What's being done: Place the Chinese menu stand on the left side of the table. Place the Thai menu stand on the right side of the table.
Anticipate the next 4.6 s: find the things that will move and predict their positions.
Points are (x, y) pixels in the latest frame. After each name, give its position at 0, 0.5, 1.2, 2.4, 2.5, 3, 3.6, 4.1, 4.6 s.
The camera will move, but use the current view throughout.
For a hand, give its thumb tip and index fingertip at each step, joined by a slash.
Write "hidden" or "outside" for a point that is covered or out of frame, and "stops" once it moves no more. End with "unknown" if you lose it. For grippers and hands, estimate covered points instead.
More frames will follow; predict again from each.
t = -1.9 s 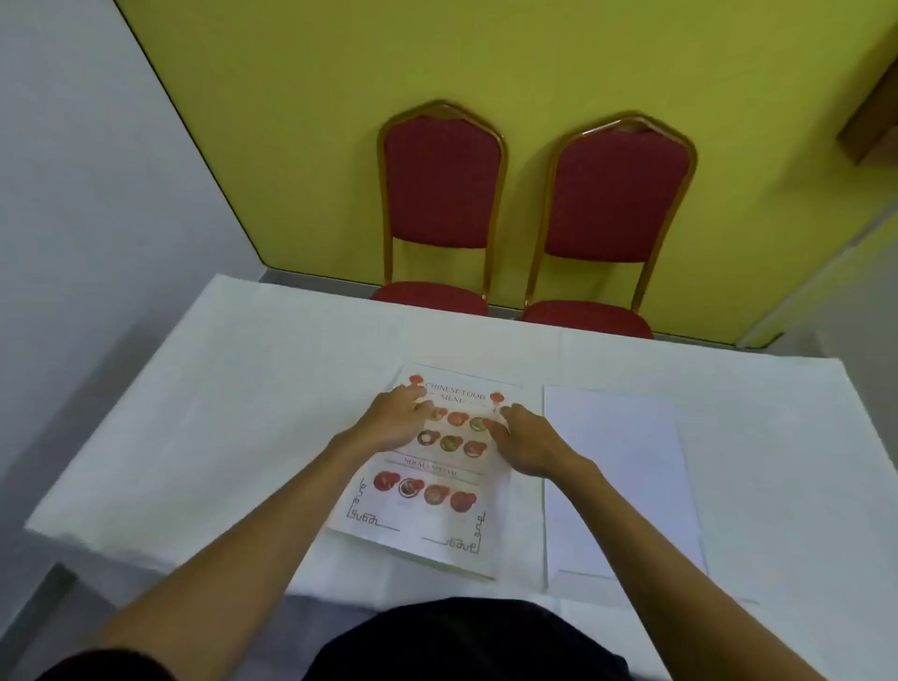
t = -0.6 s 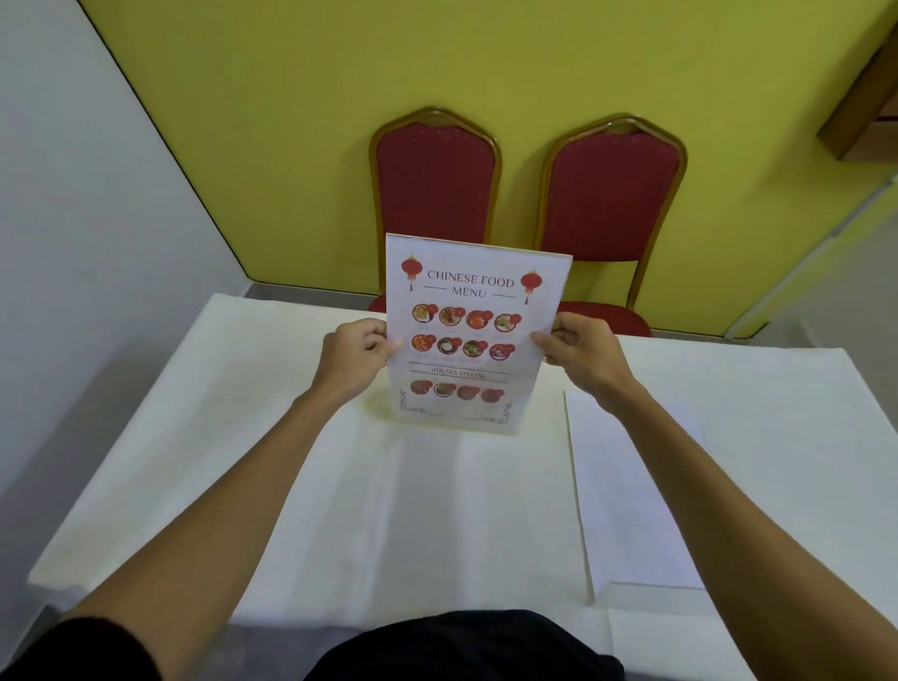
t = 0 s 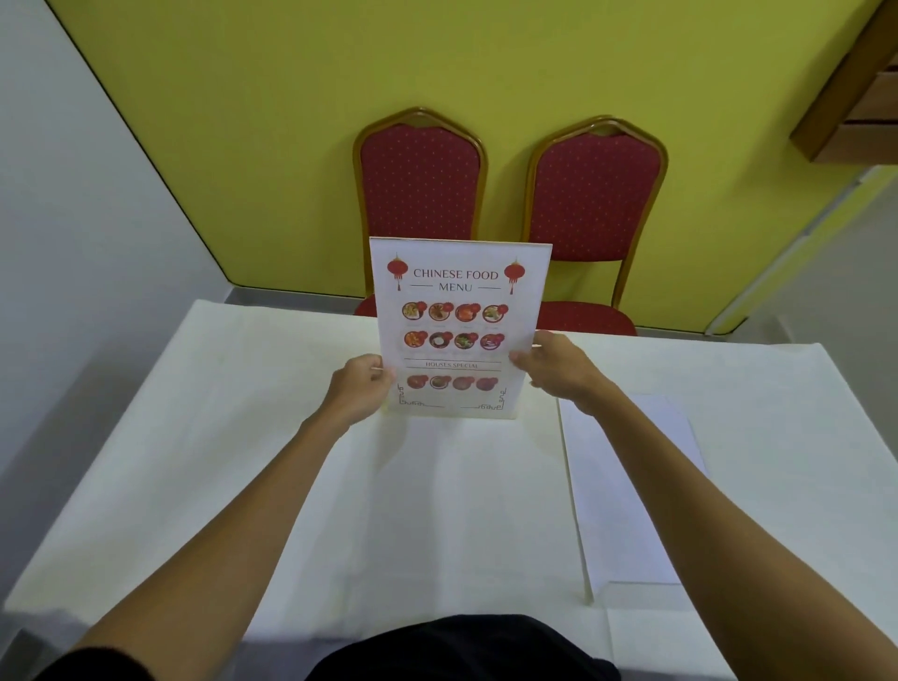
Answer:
Thai food menu stand: (634, 489) (634, 489) (641, 481) (710, 471) (723, 476) (714, 443) (656, 366) (630, 345) (628, 346)
left hand: (391, 369)/(395, 371) (441, 421)/(445, 419) (574, 494)/(577, 499) (693, 467)/(718, 456) (689, 458)/(706, 445) (652, 457)/(636, 448) (627, 385)/(613, 389) (605, 355)/(592, 352) (599, 357)/(586, 365)
right hand: (512, 351)/(509, 346) (530, 439)/(540, 423) (655, 592)/(637, 584) (735, 471)/(771, 491) (770, 466)/(789, 484) (821, 431)/(814, 451) (778, 415)/(771, 417) (732, 382)/(721, 381) (723, 380)/(713, 378)

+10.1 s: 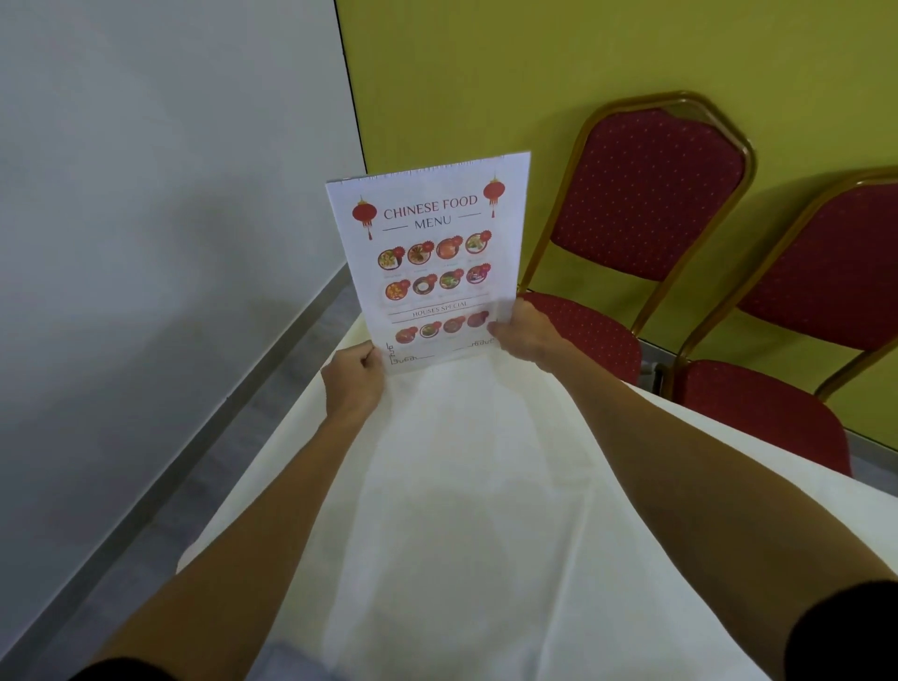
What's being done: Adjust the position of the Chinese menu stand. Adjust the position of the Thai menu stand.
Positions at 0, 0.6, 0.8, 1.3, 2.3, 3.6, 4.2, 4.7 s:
Chinese food menu stand: (436, 268) (440, 260) (445, 261) (444, 261) (437, 261) (415, 273) stops
left hand: (374, 353)/(381, 364) (388, 353)/(387, 340) (390, 357)/(394, 353) (389, 359)/(392, 349) (386, 381)/(382, 362) (687, 508)/(695, 482) (895, 637)/(883, 597) outside
right hand: (494, 327)/(486, 321) (493, 346)/(490, 325) (495, 354)/(492, 336) (501, 362)/(493, 343) (510, 346)/(493, 339) (762, 525)/(733, 503) outside outside

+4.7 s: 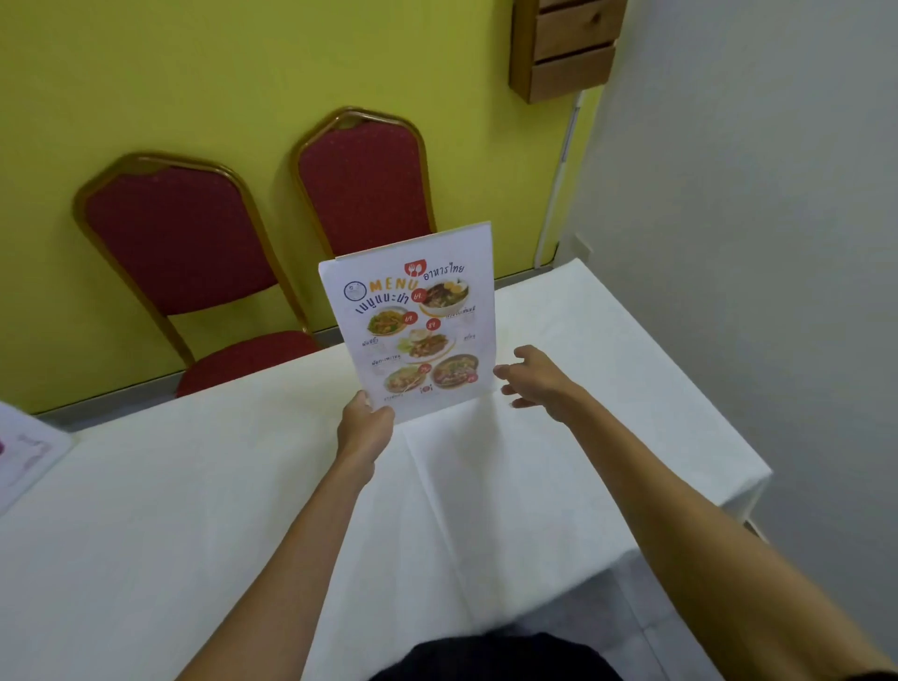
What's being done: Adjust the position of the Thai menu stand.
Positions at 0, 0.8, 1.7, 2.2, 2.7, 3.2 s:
Thai food menu stand: (420, 326) (419, 328) (556, 258) (578, 248) (571, 248) (570, 247)
left hand: (387, 414)/(393, 396) (389, 431)/(394, 405) (501, 337)/(501, 318) (522, 310)/(519, 290) (521, 313)/(514, 290) (517, 318)/(512, 289)
right hand: (495, 369)/(515, 353) (478, 389)/(488, 370) (604, 355)/(592, 328) (608, 350)/(605, 323) (605, 359)/(598, 332) (604, 358)/(599, 340)

